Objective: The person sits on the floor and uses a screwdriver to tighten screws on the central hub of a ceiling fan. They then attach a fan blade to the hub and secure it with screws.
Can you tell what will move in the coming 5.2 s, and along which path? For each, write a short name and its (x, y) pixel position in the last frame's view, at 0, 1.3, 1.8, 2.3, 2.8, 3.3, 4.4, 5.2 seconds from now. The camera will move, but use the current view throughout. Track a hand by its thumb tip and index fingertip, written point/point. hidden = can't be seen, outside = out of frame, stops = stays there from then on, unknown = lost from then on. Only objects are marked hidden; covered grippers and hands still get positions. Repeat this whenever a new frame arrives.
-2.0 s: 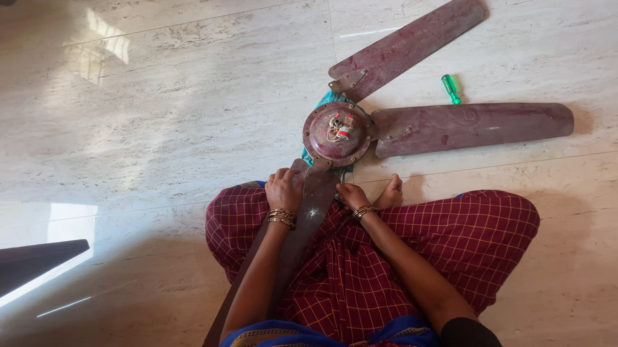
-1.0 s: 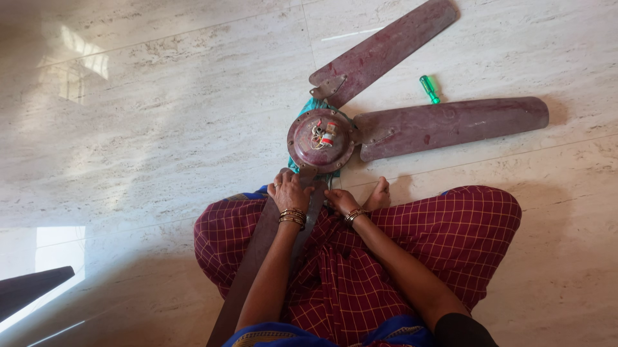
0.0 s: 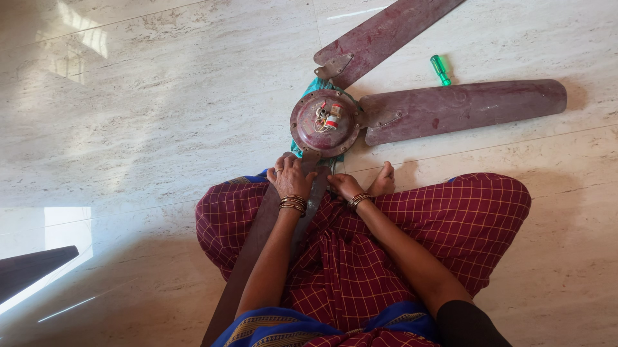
maroon fan blade: (253, 247) (251, 255) (247, 250) (249, 242) (249, 236) (251, 234) (251, 231) (249, 238)
left hand: (315, 176)/(298, 160) (315, 178)/(298, 162) (314, 178)/(300, 160) (314, 177)/(301, 157) (315, 175)/(302, 156) (317, 176)/(303, 158) (312, 174)/(315, 157) (314, 179)/(316, 160)
right hand: (327, 175)/(330, 186) (328, 176)/(332, 188) (327, 178)/(326, 187) (327, 177)/(327, 187) (329, 178)/(328, 188) (330, 179)/(329, 189) (326, 180)/(328, 191) (369, 164)/(362, 161)

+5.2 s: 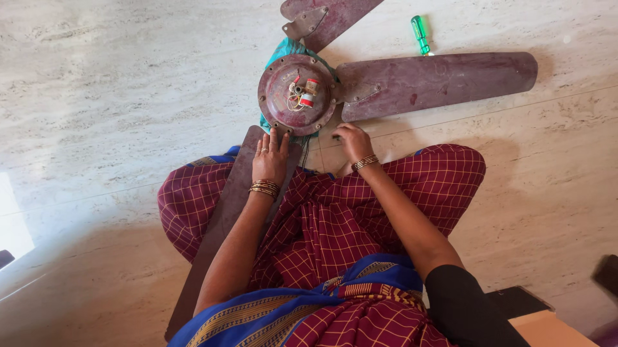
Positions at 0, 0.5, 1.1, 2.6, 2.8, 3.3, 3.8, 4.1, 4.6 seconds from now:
green-handled screwdriver: (424, 43) (424, 43) (424, 43) (424, 43) (424, 43) (424, 43) (415, 49) (409, 82) (375, 146)
maroon fan blade: (222, 227) (225, 224) (219, 231) (234, 218) stops
left hand: (285, 153)/(286, 132) (287, 150)/(287, 131) (284, 152)/(285, 134) (279, 152)/(279, 134) (276, 152)/(276, 134) (273, 157)/(274, 139) (275, 160)/(274, 143) (277, 160)/(278, 142) (282, 156)/(281, 138)
right hand: (342, 135)/(335, 133) (356, 129)/(356, 125) (350, 136)/(348, 134) (338, 139)/(334, 137) (336, 136)/(333, 135) (392, 66)/(391, 67) (406, 56)/(414, 53) (389, 90)/(396, 82) (375, 145)/(378, 142)

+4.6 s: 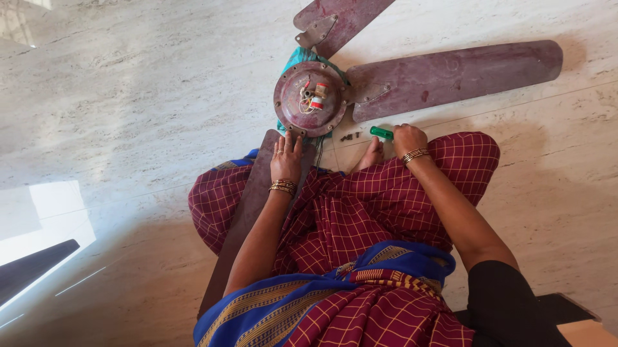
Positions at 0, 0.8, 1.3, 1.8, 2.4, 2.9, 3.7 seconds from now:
right hand: (395, 136)/(398, 133) (311, 160)/(316, 158) (310, 163)/(315, 160) stops

